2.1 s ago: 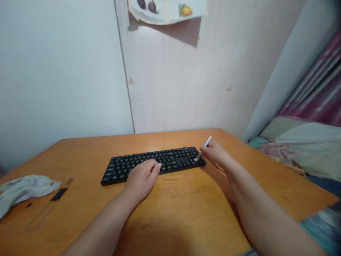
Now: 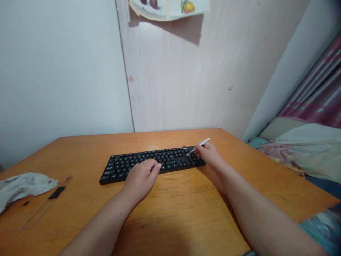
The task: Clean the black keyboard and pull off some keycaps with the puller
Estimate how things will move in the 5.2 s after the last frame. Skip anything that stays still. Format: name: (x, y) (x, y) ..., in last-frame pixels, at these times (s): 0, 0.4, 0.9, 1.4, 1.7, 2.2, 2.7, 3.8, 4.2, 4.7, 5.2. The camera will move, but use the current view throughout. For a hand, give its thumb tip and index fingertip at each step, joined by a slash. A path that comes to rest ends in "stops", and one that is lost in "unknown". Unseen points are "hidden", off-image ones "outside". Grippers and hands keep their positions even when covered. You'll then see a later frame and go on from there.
small white cleaning brush: (198, 146) (201, 146) (203, 143) (198, 146) (203, 145) (204, 142) (182, 155) (200, 144) (198, 144) (207, 142) (208, 144)
left hand: (160, 166)/(156, 175) (160, 166)/(156, 175) (160, 166)/(156, 175) (160, 166)/(156, 175) (160, 166)/(156, 175) (160, 166)/(156, 175) (171, 172)/(171, 165) (163, 167)/(157, 177) stops
right hand: (196, 146)/(196, 149) (200, 145)/(200, 149) (200, 142)/(200, 144) (195, 145)/(196, 148) (201, 144)/(201, 148) (202, 140)/(201, 145) (179, 150)/(182, 157) (196, 140)/(198, 146) (196, 142)/(196, 148) (205, 143)/(204, 144) (205, 145)/(206, 150)

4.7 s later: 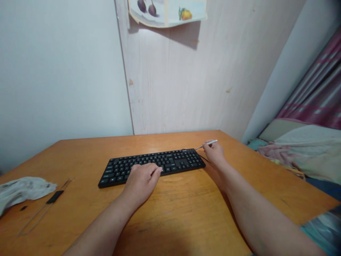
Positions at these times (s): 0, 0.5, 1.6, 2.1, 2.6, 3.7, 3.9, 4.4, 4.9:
small white cleaning brush: (206, 144) (207, 146) (201, 146) (205, 147) (201, 145) (199, 146) (195, 148) (198, 149) (195, 147)
right hand: (204, 145)/(203, 147) (205, 147)/(205, 152) (199, 148)/(198, 148) (202, 150)/(204, 155) (199, 146)/(198, 149) (197, 147)/(197, 151) (193, 149)/(192, 151) (195, 151)/(196, 156) (193, 148)/(192, 151)

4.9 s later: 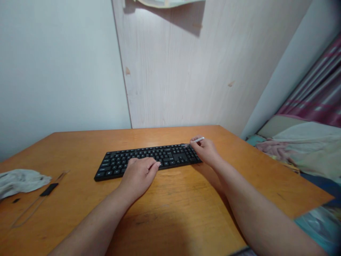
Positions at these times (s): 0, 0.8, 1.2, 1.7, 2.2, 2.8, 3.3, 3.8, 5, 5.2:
small white cleaning brush: (194, 142) (193, 147) (199, 147) (198, 148) (207, 145) (190, 147) (178, 154) (208, 138) (201, 140) (197, 141)
left hand: (159, 164)/(154, 173) (160, 164)/(154, 173) (160, 164)/(155, 173) (159, 164)/(154, 173) (159, 164)/(153, 173) (165, 167)/(164, 173) (170, 168)/(168, 181) (162, 165)/(158, 175) (161, 165)/(153, 175) (160, 165)/(151, 175)
right hand: (192, 142)/(192, 146) (191, 148)/(192, 153) (197, 147)/(198, 152) (197, 146)/(198, 152) (205, 144)/(206, 148) (186, 142)/(189, 149) (176, 147)/(178, 156) (205, 136)/(205, 140) (200, 139)/(199, 143) (196, 142)/(194, 145)

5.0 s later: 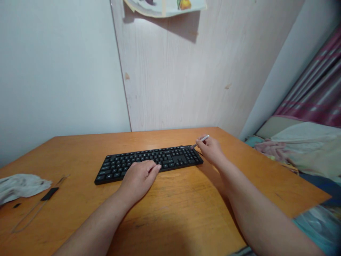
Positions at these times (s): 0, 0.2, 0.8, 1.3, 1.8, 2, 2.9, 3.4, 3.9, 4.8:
small white cleaning brush: (200, 142) (196, 143) (198, 143) (196, 146) (192, 145) (190, 147) (182, 157) (189, 147) (202, 141) (206, 147)
left hand: (160, 167)/(153, 177) (160, 167)/(151, 178) (160, 167)/(151, 178) (160, 168)/(151, 179) (160, 168)/(151, 179) (160, 167)/(151, 178) (169, 170)/(172, 173) (165, 165)/(163, 179) (154, 157)/(152, 173) (155, 159)/(151, 172)
right hand: (198, 141)/(197, 145) (194, 144)/(193, 147) (196, 142)/(196, 147) (192, 146)/(193, 151) (189, 145)/(188, 147) (188, 147)/(187, 149) (180, 155)/(181, 159) (191, 142)/(192, 146) (200, 140)/(199, 144) (204, 144)/(205, 149)

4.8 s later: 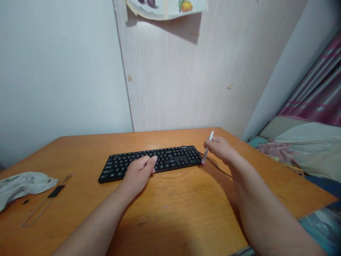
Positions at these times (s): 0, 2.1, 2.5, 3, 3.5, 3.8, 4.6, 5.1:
small white cleaning brush: (208, 147) (235, 143) (230, 146) (229, 147) stops
left hand: (156, 158)/(152, 172) (150, 155)/(149, 163) (150, 157)/(148, 166) (150, 157)/(147, 166) (148, 156)/(146, 162) (148, 155)/(147, 163) (126, 146)/(127, 155) (76, 153)/(73, 154)
right hand: (205, 144)/(207, 149) (229, 146)/(231, 148) (229, 149)/(228, 151) (228, 150)/(228, 151) unknown

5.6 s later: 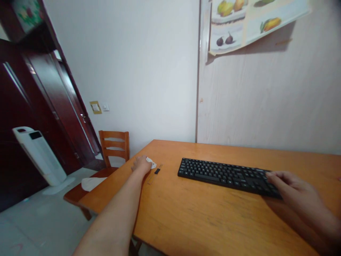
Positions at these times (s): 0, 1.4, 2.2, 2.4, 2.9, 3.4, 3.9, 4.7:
crumpled white wipe: (147, 163) (227, 198) (228, 197) (231, 202) (227, 196) (251, 193) (232, 165) (188, 161)
left hand: (151, 163)/(148, 159) (229, 191)/(227, 179) (227, 198)/(234, 187) (234, 207)/(242, 194) (233, 202)/(239, 191) (218, 170)/(215, 164) (182, 145)/(186, 151) (176, 146)/(184, 149)
right hand: (267, 174)/(268, 179) (240, 193)/(235, 186) (245, 184)/(234, 177) (243, 183)/(232, 179) (242, 191)/(230, 176) (245, 176)/(236, 174) (224, 158)/(225, 160) (187, 157)/(183, 156)

